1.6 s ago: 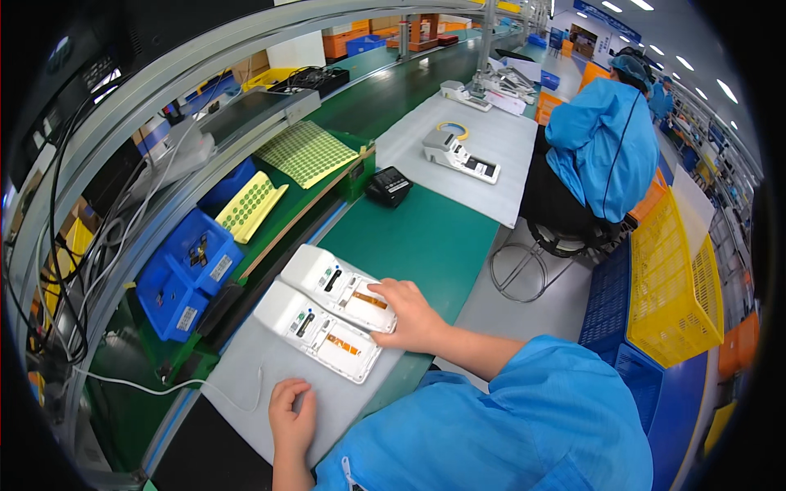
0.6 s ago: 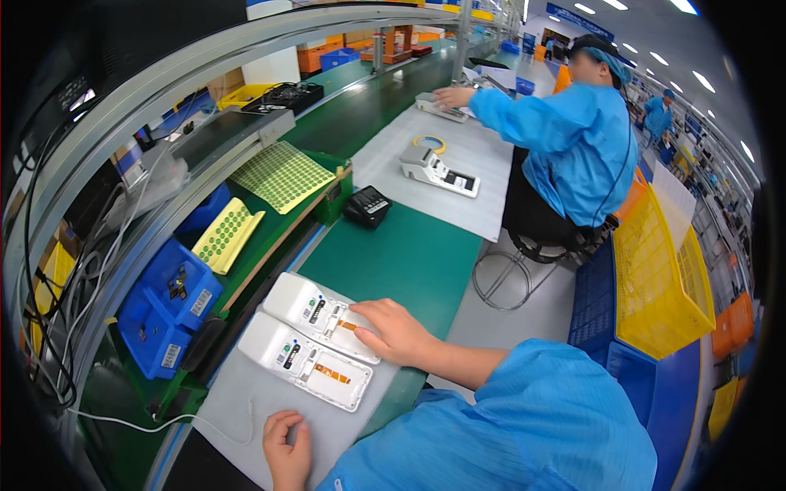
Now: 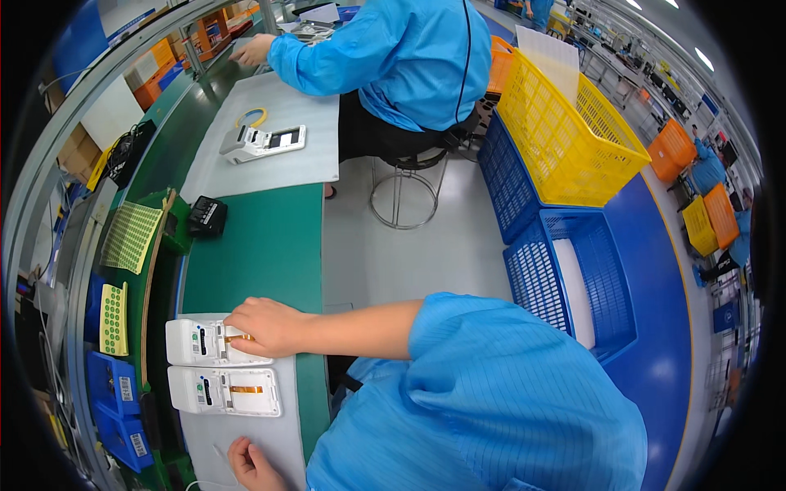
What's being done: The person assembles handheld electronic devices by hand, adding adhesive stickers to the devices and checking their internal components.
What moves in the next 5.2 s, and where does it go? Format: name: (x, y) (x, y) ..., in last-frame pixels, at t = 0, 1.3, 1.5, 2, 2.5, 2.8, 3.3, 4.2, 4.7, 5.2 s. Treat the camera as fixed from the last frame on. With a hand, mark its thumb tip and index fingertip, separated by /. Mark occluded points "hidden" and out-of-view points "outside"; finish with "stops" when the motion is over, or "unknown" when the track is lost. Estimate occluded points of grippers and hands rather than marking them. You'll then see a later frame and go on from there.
left hand: (253, 447)/(249, 441) (249, 449)/(245, 443) (249, 449)/(246, 445) (254, 449)/(251, 447) (255, 449)/(252, 447) (257, 445)/(254, 444) (265, 442)/(255, 436) (289, 425)/(261, 408) (285, 427)/(257, 407) (292, 429)/(264, 408)
right hand: (239, 344)/(233, 325) (238, 350)/(233, 330) (237, 353)/(234, 334) (239, 360)/(232, 339) (240, 360)/(233, 337) (242, 357)/(233, 335) stops

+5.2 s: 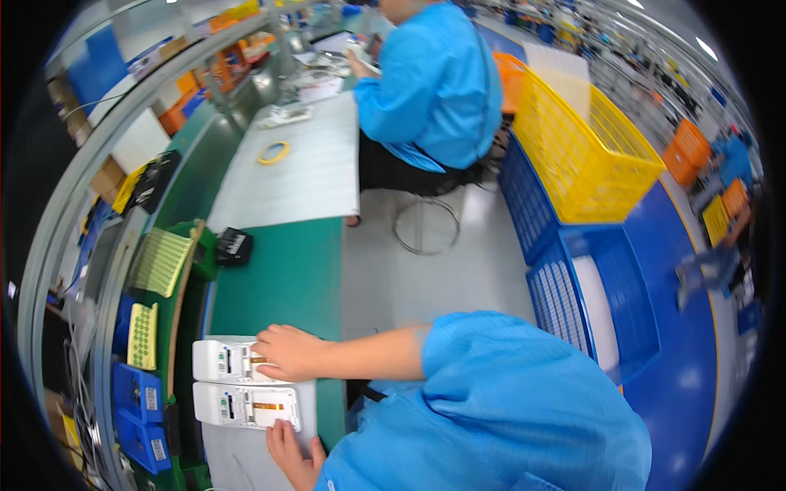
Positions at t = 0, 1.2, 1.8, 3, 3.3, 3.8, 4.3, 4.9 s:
right hand: (266, 370)/(261, 352) (271, 365)/(264, 349) (274, 365)/(266, 349) (273, 366)/(266, 350) (273, 366)/(266, 350) (289, 333)/(278, 322) (288, 344)/(275, 330) (264, 360)/(251, 331)

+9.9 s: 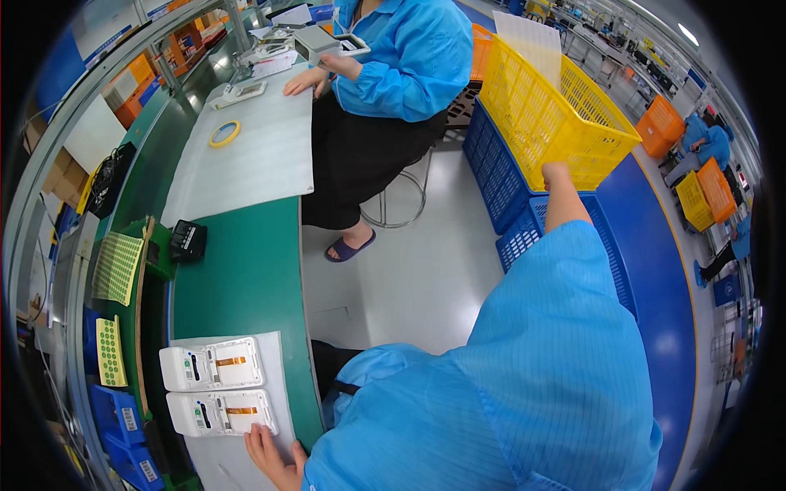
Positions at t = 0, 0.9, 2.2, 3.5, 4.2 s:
right hand: (543, 166)/(546, 168) (540, 190)/(551, 184) (258, 318)/(268, 312) (263, 311)/(269, 308) (266, 310)/(271, 306)

